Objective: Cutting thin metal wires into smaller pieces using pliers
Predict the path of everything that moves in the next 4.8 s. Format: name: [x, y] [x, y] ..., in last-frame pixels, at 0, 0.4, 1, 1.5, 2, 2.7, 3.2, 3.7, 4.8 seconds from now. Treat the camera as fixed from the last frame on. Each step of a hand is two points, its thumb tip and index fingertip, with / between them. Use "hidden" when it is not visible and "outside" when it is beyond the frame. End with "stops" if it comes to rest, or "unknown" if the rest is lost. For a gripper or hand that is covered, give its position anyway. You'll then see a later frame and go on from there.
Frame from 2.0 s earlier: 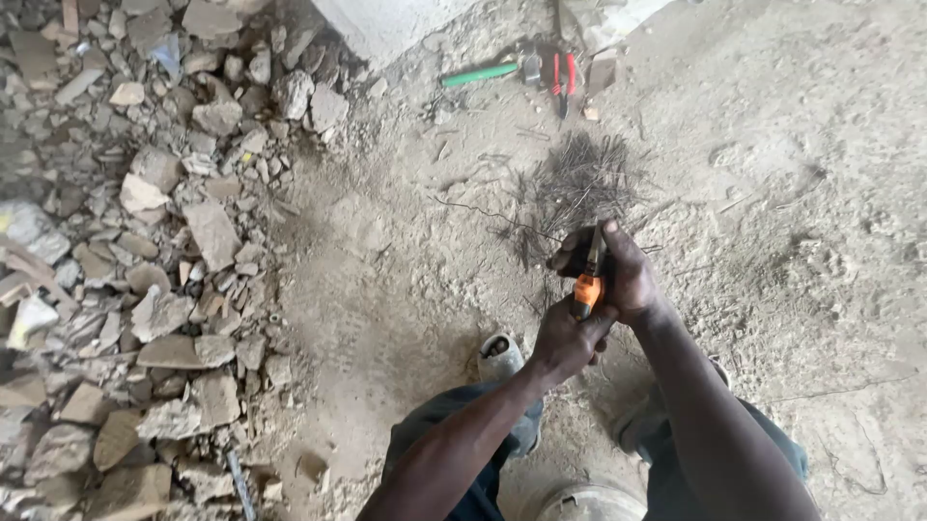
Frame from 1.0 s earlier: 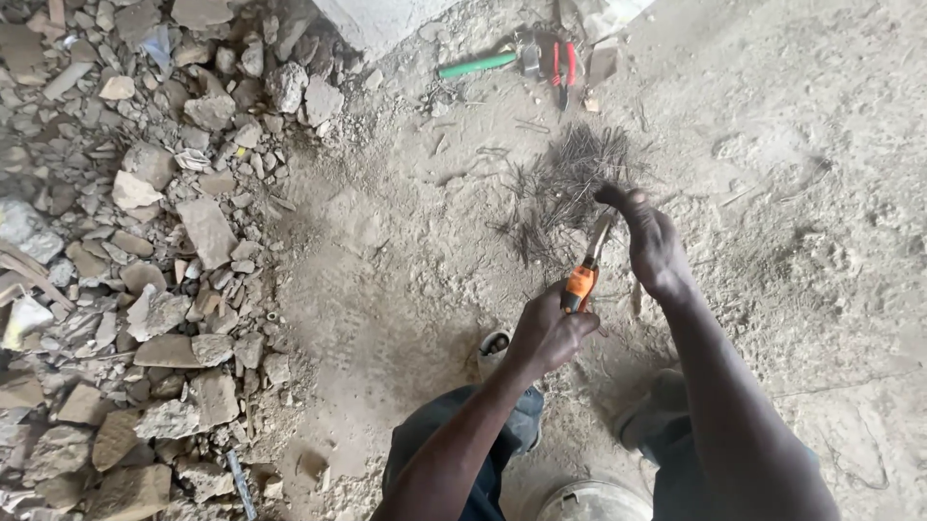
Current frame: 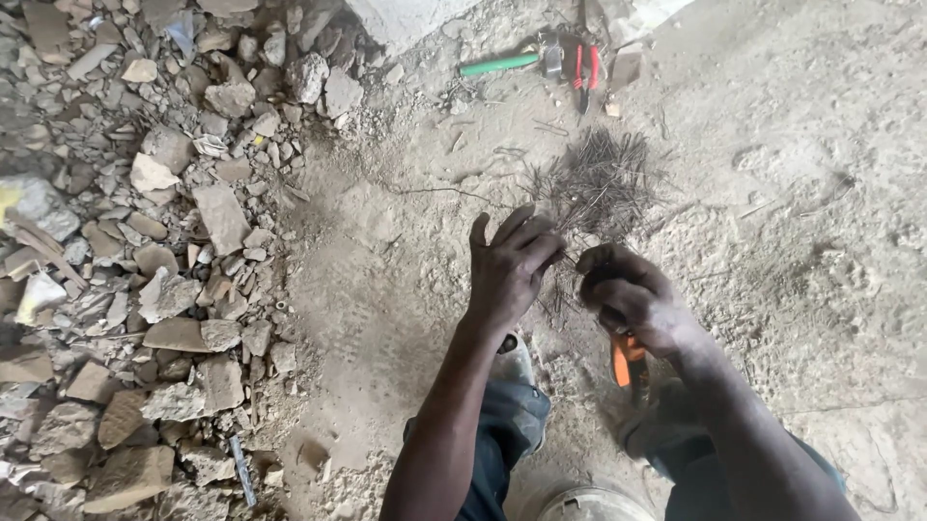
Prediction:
orange-handled pliers: [624, 342] [660, 336] [650, 373] [630, 354] [646, 327] [646, 298] [646, 312] [639, 311] [658, 313]
long thin metal wire: [507, 211] [500, 237] [449, 261] [465, 276] [510, 298] [637, 285] [626, 269] [628, 279] [654, 312]
left hand: [555, 256]/[566, 244] [575, 271]/[569, 258] [561, 252]/[549, 254] [576, 256]/[570, 263] [579, 276]/[598, 265] [629, 301]/[641, 292] [624, 276]/[631, 280] [632, 269]/[635, 304] [654, 292]/[662, 332]
right hand: [595, 292]/[578, 271] [623, 290]/[601, 268] [589, 291]/[580, 281] [596, 270]/[587, 290] [634, 241]/[629, 270] [670, 222]/[649, 263] [646, 225]/[643, 265] [652, 223]/[638, 263] [708, 209]/[668, 264]

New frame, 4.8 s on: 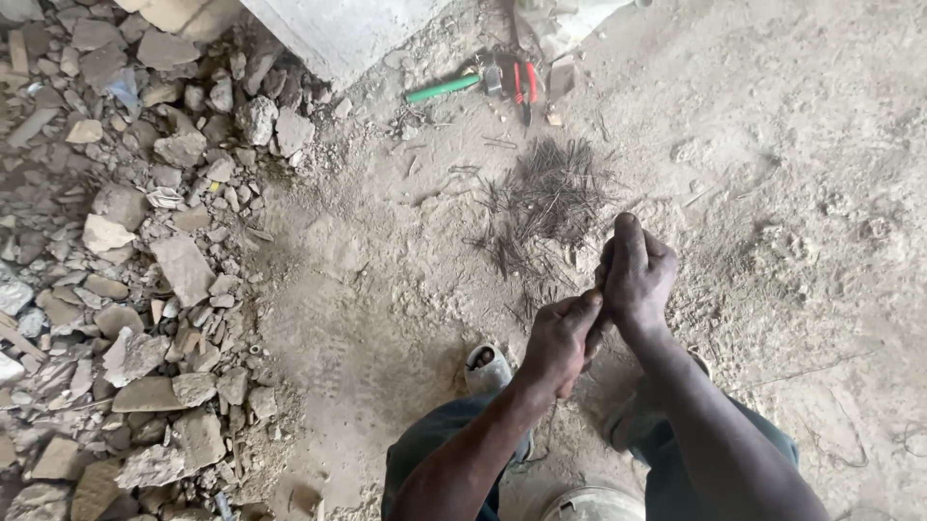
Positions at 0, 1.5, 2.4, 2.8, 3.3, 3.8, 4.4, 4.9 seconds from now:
orange-handled pliers: [598, 311] [583, 286] [562, 265] [560, 263] [562, 263] [577, 275] [582, 277] [516, 259]
long thin metal wire: [594, 311] [622, 188] [553, 223] [537, 223] [537, 222] [533, 222] [541, 245] [555, 244]
left hand: [593, 292]/[605, 328] [593, 341]/[590, 315] [577, 315]/[573, 284] [577, 307]/[567, 287] [589, 313]/[580, 293] [600, 325]/[590, 313] [604, 327]/[595, 315] [542, 301]/[540, 295]
right hand: [626, 209]/[601, 264] [691, 185]/[652, 184] [635, 206]/[613, 210] [636, 207]/[607, 217] [642, 213]/[607, 218] [602, 220]/[585, 192] [626, 213]/[593, 194] [575, 217]/[571, 259]

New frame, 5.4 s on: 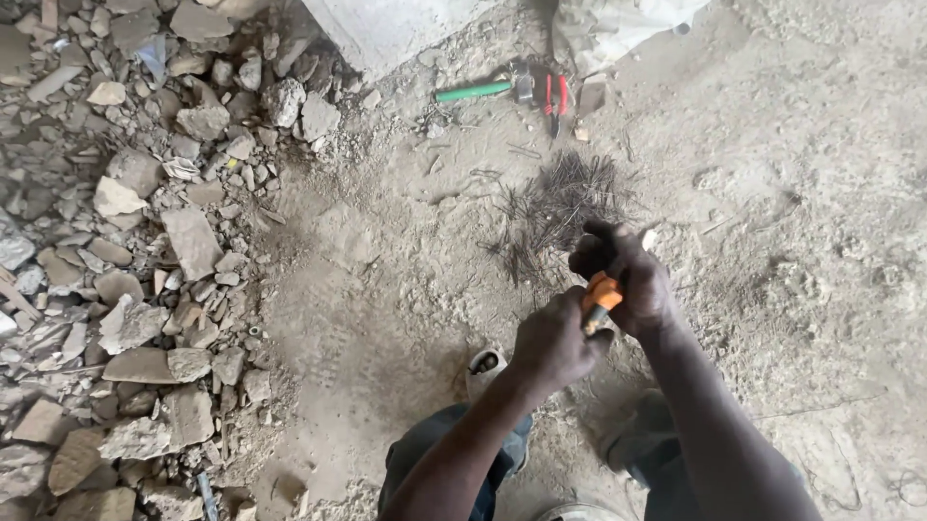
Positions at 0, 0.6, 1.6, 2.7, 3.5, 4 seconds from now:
orange-handled pliers: [604, 291] [617, 312] [629, 278] [630, 323] [580, 328] [612, 353]
long thin metal wire: [565, 269] [572, 273] [584, 268] [565, 266] [537, 256] hidden
left hand: [613, 341]/[590, 312] [553, 298]/[566, 278] [573, 287]/[585, 278] [551, 270]/[554, 271] [544, 260]/[543, 263] [565, 293]/[568, 291]
right hand: [614, 226]/[584, 223] [606, 259]/[584, 238] [586, 261]/[590, 266] [607, 264]/[611, 289] [547, 310]/[543, 306] [572, 276]/[575, 294]

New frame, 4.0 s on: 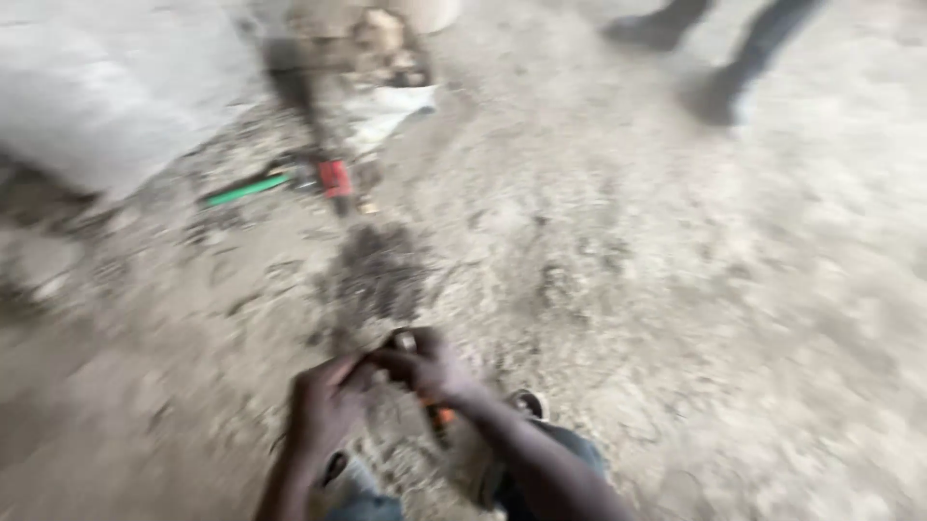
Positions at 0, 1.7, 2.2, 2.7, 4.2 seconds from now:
orange-handled pliers: [433, 405] hidden hidden [453, 353] [455, 338]
long thin metal wire: hidden hidden hidden [429, 347] [423, 321]
right hand: [372, 351]/[382, 366] [365, 327]/[368, 346] [391, 338]/[387, 327] [425, 298]/[431, 320] [448, 265]/[448, 288]

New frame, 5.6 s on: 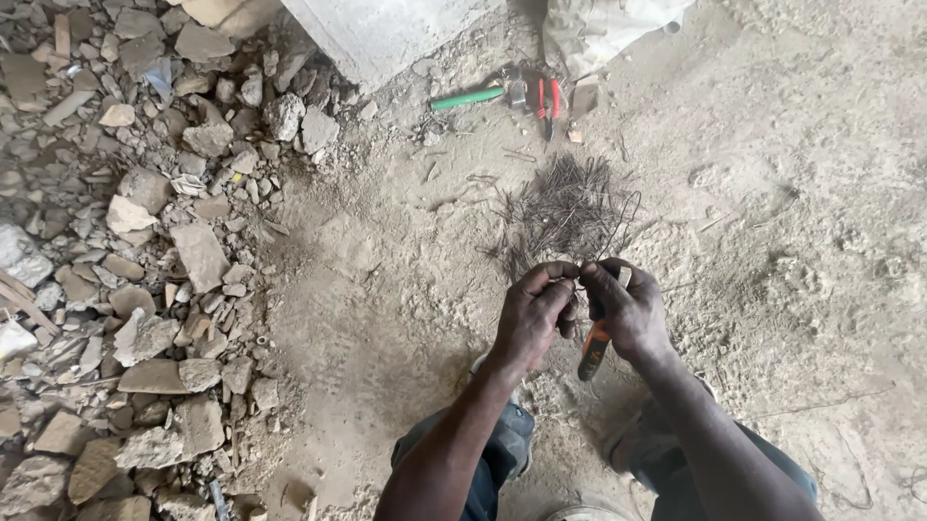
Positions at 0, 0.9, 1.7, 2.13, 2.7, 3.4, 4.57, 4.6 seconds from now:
orange-handled pliers: [601, 331] [616, 327] [629, 325] [636, 320] [628, 331] [619, 336] stops
long thin metal wire: [597, 260] [618, 257] [618, 245] [597, 278] [618, 253] [603, 288] [630, 266] [626, 268]
left hand: [571, 284]/[581, 273] [594, 302]/[600, 306] [588, 291]/[606, 300] [588, 305]/[597, 305] [580, 296]/[580, 299] [597, 299]/[597, 302] [587, 301]/[599, 311] [590, 303]/[600, 314]
right hand: [588, 265]/[584, 287] [617, 255]/[613, 281] [609, 261]/[609, 282] [599, 275]/[600, 277] [595, 268]/[594, 283] [625, 258]/[610, 284] [617, 273]/[610, 289] [619, 272]/[613, 289]

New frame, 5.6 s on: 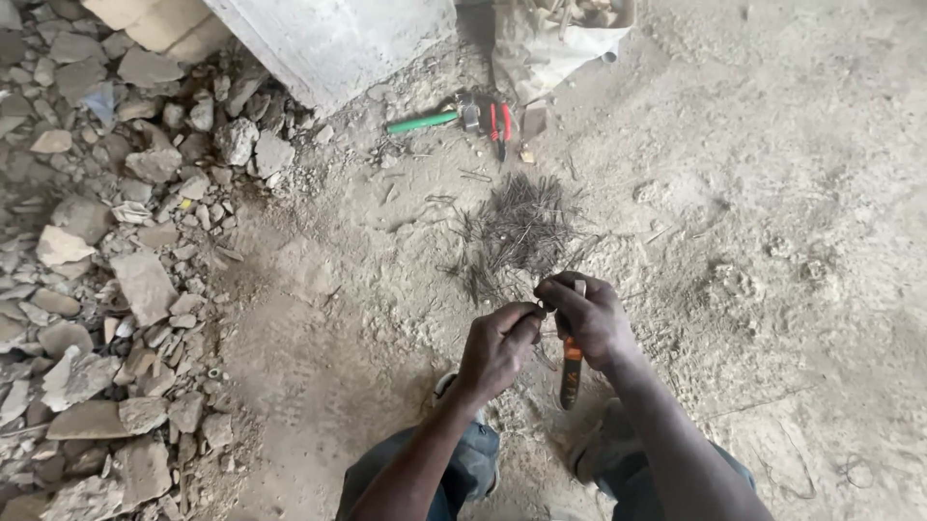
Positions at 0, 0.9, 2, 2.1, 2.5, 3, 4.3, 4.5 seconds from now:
orange-handled pliers: [572, 347] [595, 337] [580, 339] [575, 333] [573, 335] [586, 320] [598, 315] [595, 315]
long thin metal wire: [546, 297] [561, 286] [551, 282] [547, 282] [554, 304] [555, 274] [572, 270] [565, 262]
left hand: [535, 321]/[543, 319] [532, 324]/[543, 312] [523, 294]/[536, 302] [526, 295]/[537, 309] [541, 323]/[552, 326] [506, 324]/[523, 303] [504, 304]/[514, 294] [503, 300]/[514, 293]
right hand: [551, 289]/[548, 294] [572, 272]/[570, 283] [566, 267]/[566, 281] [565, 268]/[564, 282] [570, 270]/[566, 282] [591, 247]/[584, 260] [614, 238]/[600, 249] [602, 242]/[591, 249]

